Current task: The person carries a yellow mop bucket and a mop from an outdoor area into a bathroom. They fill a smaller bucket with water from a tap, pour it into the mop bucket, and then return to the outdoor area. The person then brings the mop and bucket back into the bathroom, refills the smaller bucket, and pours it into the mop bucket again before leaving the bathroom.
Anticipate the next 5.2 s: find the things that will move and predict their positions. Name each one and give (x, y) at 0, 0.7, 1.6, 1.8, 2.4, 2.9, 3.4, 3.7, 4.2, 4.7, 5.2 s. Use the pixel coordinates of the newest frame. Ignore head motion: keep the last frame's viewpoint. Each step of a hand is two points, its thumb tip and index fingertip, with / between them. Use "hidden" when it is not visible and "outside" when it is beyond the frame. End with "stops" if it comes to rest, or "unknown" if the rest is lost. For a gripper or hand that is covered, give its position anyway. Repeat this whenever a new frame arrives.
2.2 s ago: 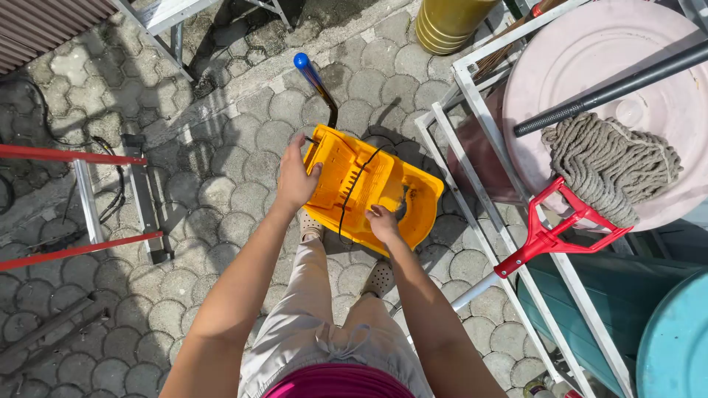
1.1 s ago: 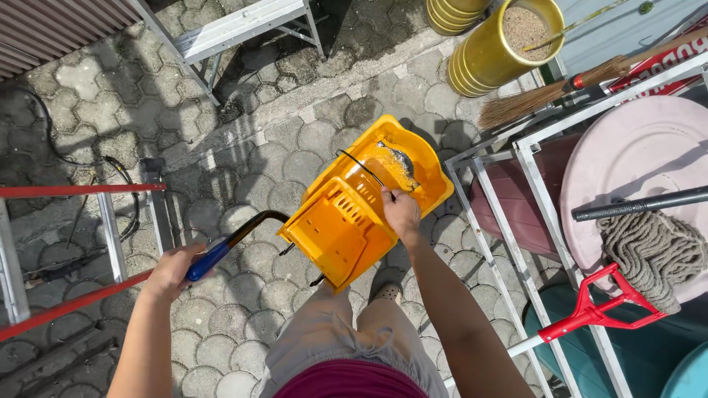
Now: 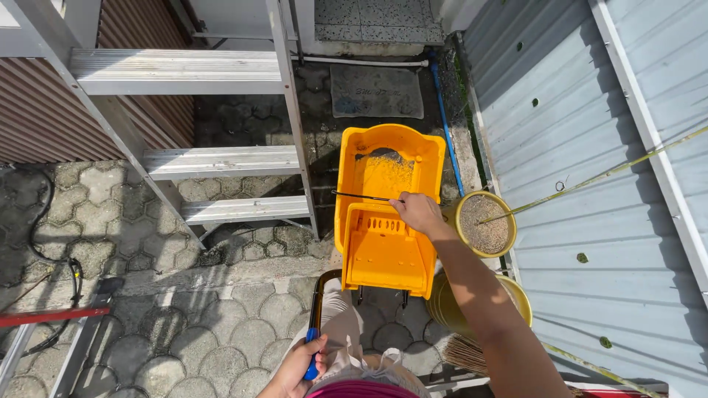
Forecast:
yellow mop bucket with wringer: (389, 210) (421, 39) outside outside outside outside outside outside outside outside outside
left hand: (323, 336)/(321, 342) (378, 133)/(376, 141) outside outside outside outside outside outside outside outside outside
right hand: (392, 201)/(403, 205) (424, 31)/(429, 45) outside outside outside outside outside outside outside outside outside

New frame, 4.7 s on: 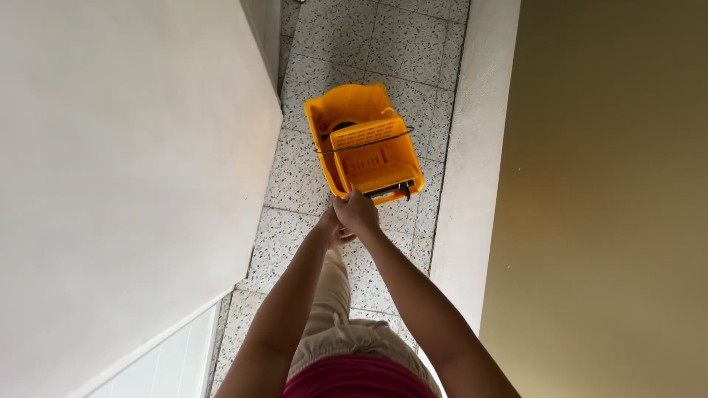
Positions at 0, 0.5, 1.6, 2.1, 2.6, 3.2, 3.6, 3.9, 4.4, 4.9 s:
yellow mop bucket with wringer: (364, 144) (355, 32) outside outside outside outside outside outside outside outside
left hand: (345, 200)/(356, 209) (364, 111)/(374, 111) outside outside outside outside outside outside outside outside
right hand: (337, 195)/(347, 200) (362, 100)/(366, 105) outside outside outside outside outside outside outside outside

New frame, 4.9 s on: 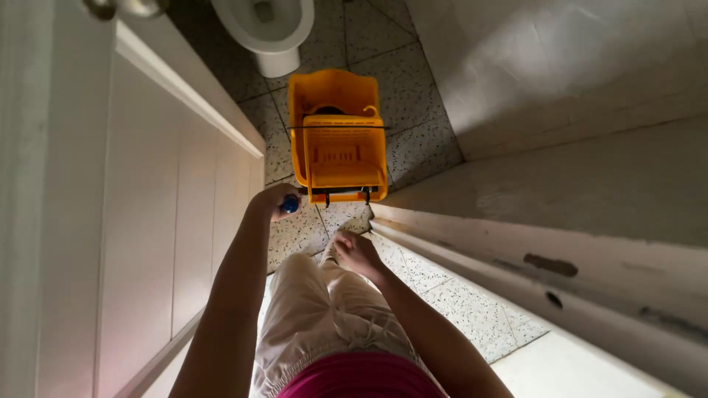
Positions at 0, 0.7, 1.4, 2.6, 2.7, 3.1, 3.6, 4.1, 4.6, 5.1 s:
yellow mop bucket with wringer: (337, 136) outside outside outside outside outside outside outside outside outside
white paneled bathroom door: (149, 210) (149, 210) hidden hidden hidden (249, 134) (227, 162) (281, 223) (313, 289) (214, 176)
left hand: (298, 194)/(295, 197) (373, 72)/(373, 76) (413, 64)/(417, 68) outside outside (244, 41)/(213, 31) (208, 65)/(180, 56) (324, 135)/(307, 136) (342, 158)/(331, 166) (47, 90)/outside
right hand: (334, 245)/(343, 249) (376, 37)/(385, 37) outside/(434, 5) outside outside outside outside outside outside (373, 2)/(364, 1)

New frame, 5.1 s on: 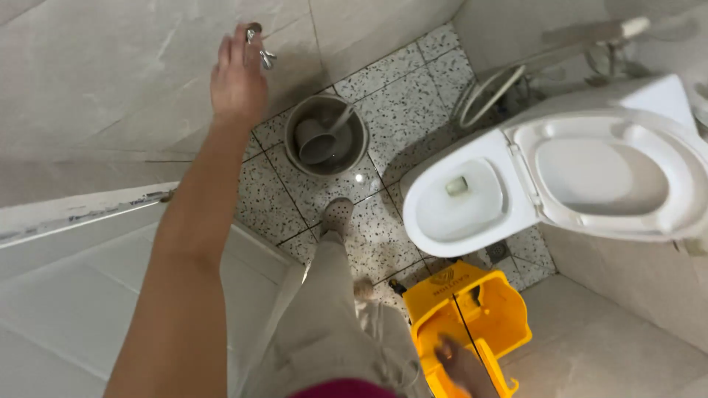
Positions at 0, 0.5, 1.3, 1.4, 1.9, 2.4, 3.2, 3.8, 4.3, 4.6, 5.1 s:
beige plastic pail: (326, 136) (326, 136) (326, 136) (326, 136) (326, 136) (323, 135) (415, 213) (488, 282) (505, 294) (535, 306) (582, 332)
gray plastic water dipper: (315, 143) (315, 143) (328, 120) (344, 106) (389, 109) (390, 98) stops
left hand: (256, 80)/(253, 40) (279, 160)/(268, 146) (250, 55)/(254, 29) (248, 58)/(250, 34) (243, 100)/(238, 100) (283, 135)/(277, 135) (406, 200)/(391, 208) (532, 305)/(511, 299) (571, 345)/(559, 342) (600, 365)/(588, 359) outside
right hand: (436, 350)/(441, 333) (351, 152)/(344, 136) (356, 161)/(359, 149) (359, 151)/(362, 147) (383, 140)/(390, 143) (358, 149)/(361, 154) (438, 250)/(450, 243) (461, 311)/(472, 306) (474, 307)/(478, 301) (497, 320)/(499, 315) (506, 353)/(503, 343)

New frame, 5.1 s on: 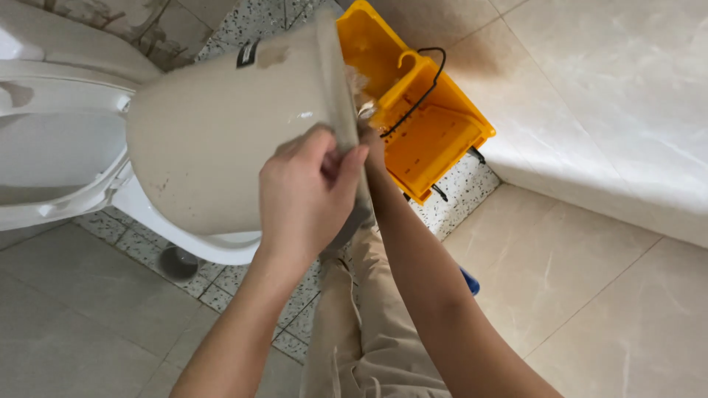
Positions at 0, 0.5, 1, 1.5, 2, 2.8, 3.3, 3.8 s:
beige plastic pail: (246, 138) (226, 104) (159, 95) (99, 179) (194, 384) (235, 333) stops
gray plastic water dipper: (178, 263) (178, 263) (178, 263) (178, 263) (178, 263) (180, 255) (160, 363) outside
left hand: (358, 151)/(327, 169) (289, 119)/(273, 143) (323, 41)/(292, 58) (118, 180)/(101, 206) outside (268, 346)/(271, 347) (238, 351)/(238, 352) outside
right hand: (359, 131)/(353, 128) (335, 112)/(339, 97) (290, 78)/(269, 82) (246, 119)/(239, 102) (174, 345)/(150, 334) (228, 240)/(218, 233) (216, 327)/(209, 320) outside

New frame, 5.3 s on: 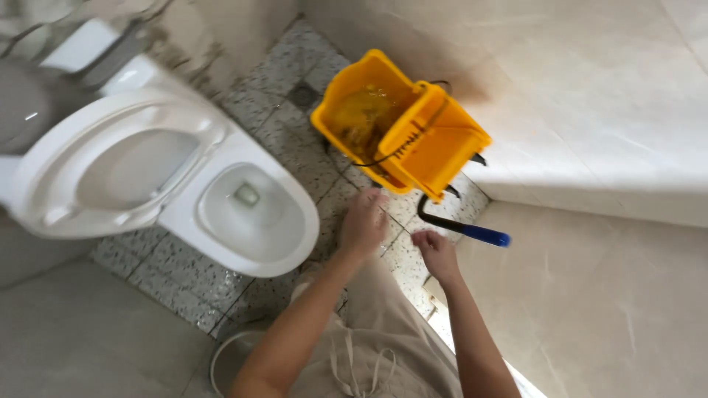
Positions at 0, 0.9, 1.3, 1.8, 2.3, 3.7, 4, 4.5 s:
yellow mop bucket with wringer: (398, 125) (398, 125) (398, 125) (398, 125) (398, 125) (402, 157) (397, 179) (382, 223)
white paneled bathroom door: hidden (411, 388) outside outside outside outside stops
left hand: (382, 215)/(382, 199) (450, 192)/(446, 169) (465, 219)/(469, 207) (417, 311)/(414, 306) (412, 348)/(410, 341) (424, 249)/(433, 255) (401, 287)/(410, 293) (389, 362)/(391, 365)
right hand: (420, 235)/(416, 235) (457, 320)/(461, 324) (446, 367)/(445, 370) (408, 360)/(405, 360) (365, 370)/(361, 369) (439, 265)/(437, 269) (418, 309)/(413, 310) (416, 370)/(414, 370)

